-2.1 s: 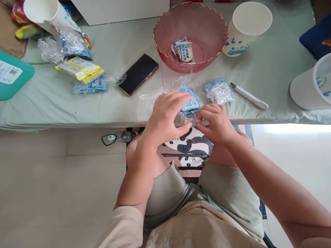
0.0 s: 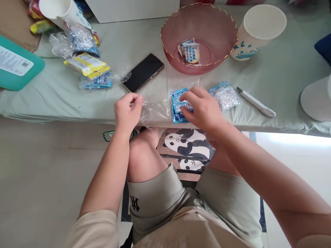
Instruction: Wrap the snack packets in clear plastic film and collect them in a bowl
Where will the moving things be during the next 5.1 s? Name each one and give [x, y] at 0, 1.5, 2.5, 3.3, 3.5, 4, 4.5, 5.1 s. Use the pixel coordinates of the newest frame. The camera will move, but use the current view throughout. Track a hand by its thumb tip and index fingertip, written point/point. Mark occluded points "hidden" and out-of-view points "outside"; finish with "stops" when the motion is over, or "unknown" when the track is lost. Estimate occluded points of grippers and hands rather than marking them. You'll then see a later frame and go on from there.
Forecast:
stack of light blue snack packets: [182, 105] [208, 38] [201, 48] stops
clear plastic film sheet: [161, 109] [178, 102] [186, 110] [191, 104] [192, 104] [196, 107] [193, 95] [203, 128]
left hand: [142, 97]/[142, 100] [186, 110]/[188, 94] [187, 119]/[184, 97] [177, 96]/[167, 79] [181, 89]/[173, 76] [171, 54]/[165, 72] unknown
right hand: [181, 108]/[178, 100] [217, 40]/[215, 7] [223, 134]/[222, 137] [226, 115]/[225, 116] [225, 117]/[225, 117] [238, 117]/[240, 118] [230, 106]/[237, 107] [254, 110]/[260, 113]

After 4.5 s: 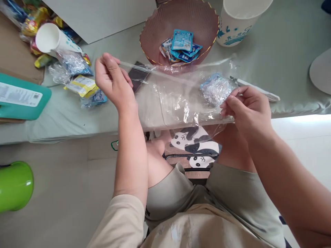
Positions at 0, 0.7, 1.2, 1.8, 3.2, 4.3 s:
clear plastic film sheet: [182, 95] [197, 128] [209, 150] [200, 111] [188, 107] [227, 93]
right hand: [223, 100]/[230, 100] [247, 102]/[256, 103] [267, 132]/[281, 119] [257, 101]/[271, 90] [242, 88]/[253, 68] [248, 83]/[238, 95]

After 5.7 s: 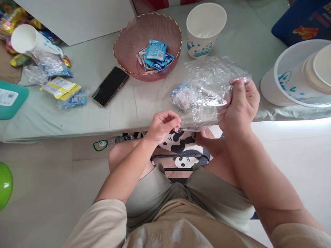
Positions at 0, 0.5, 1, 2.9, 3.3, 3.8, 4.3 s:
clear plastic film sheet: [209, 93] [185, 106] [173, 99] [165, 111] [166, 106] [169, 102] [168, 110]
left hand: [182, 119]/[177, 123] [167, 112]/[183, 120] [167, 116]/[169, 118] [156, 105]/[156, 110] [153, 99]/[155, 106] [164, 102]/[161, 105] [159, 103]/[160, 103]
right hand: [241, 71]/[232, 86] [210, 86]/[203, 99] [196, 100]/[188, 114] [231, 125]/[251, 129] [168, 102]/[176, 91] [178, 94]/[186, 95] [180, 102]/[182, 101]

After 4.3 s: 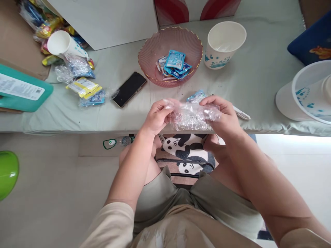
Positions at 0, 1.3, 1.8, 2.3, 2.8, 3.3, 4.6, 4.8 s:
clear plastic film sheet: [191, 115] [190, 111] [190, 115] [199, 108] [213, 73] [226, 40] stops
bunch of blue and brown snack packets: [198, 99] [198, 99] [198, 99] [198, 99] [198, 99] [195, 103] [189, 94] [182, 88]
clear plastic film sheet: [199, 101] [199, 101] [199, 101] [199, 101] [199, 101] [194, 106] [191, 96] [184, 90]
white utility knife: [238, 112] [238, 112] [238, 112] [238, 112] [238, 112] [238, 112] [200, 103] [198, 109]
left hand: [180, 108]/[179, 107] [189, 120]/[195, 117] [189, 118]/[190, 115] [190, 110]/[184, 110] [184, 98]/[182, 105] [186, 97]/[184, 107] [188, 99]/[187, 95] [179, 92]/[178, 85]
right hand: [200, 108]/[201, 108] [189, 120]/[197, 124] [189, 118]/[196, 108] [197, 109]/[204, 109] [217, 44]/[222, 47] [191, 116]/[194, 99] [193, 106]/[192, 117] [192, 112]/[192, 124]

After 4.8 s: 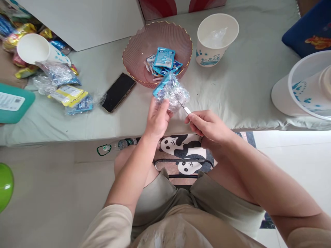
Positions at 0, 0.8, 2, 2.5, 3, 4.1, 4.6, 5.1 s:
bunch of blue and brown snack packets: [171, 92] [177, 106] [178, 118] [184, 117] [181, 106] [181, 113] [182, 117] [182, 117]
clear plastic film sheet: [173, 94] [177, 109] [179, 124] [185, 111] [189, 99] [191, 108] [189, 107] [186, 114]
white utility knife: [190, 114] [221, 100] stops
left hand: [169, 96]/[168, 87] [172, 100]/[178, 92] [177, 108]/[182, 102] [184, 118]/[187, 107] [185, 114]/[180, 95] [178, 116]/[182, 117] [163, 110]/[161, 113] [170, 126]/[171, 129]
right hand: [185, 115]/[186, 127] [186, 111]/[189, 102] [200, 101]/[203, 106] [226, 87]/[217, 87] [193, 105]/[193, 107] [212, 119]/[209, 123] [208, 131]/[202, 135] [196, 122]/[191, 115]

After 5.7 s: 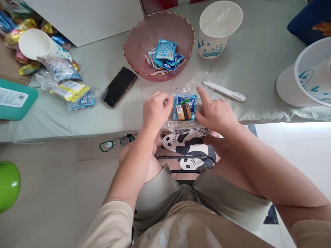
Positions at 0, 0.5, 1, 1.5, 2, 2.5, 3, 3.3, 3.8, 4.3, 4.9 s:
bunch of blue and brown snack packets: [184, 108] [184, 108] [184, 108] [183, 108] [182, 108] [182, 109] [193, 99] [181, 85] [160, 61] stops
clear plastic film sheet: [186, 107] [178, 105] [175, 108] [177, 102] [184, 99] [185, 100] [184, 105] [196, 106] [196, 106] [189, 105] [180, 104]
left hand: [173, 98]/[171, 103] [156, 108]/[157, 105] [144, 129]/[147, 132] [168, 108]/[178, 98] [166, 114]/[171, 95] [171, 113]/[174, 98] [175, 112]/[174, 100] [175, 114]/[176, 102] [176, 114]/[176, 100] [172, 112]/[169, 97] [157, 106]/[153, 98]
right hand: [199, 111]/[197, 88] [198, 110]/[198, 90] [199, 111]/[199, 93] [188, 111]/[186, 98] [181, 121]/[179, 100] [178, 120]/[179, 102] [194, 106]/[189, 93] unknown

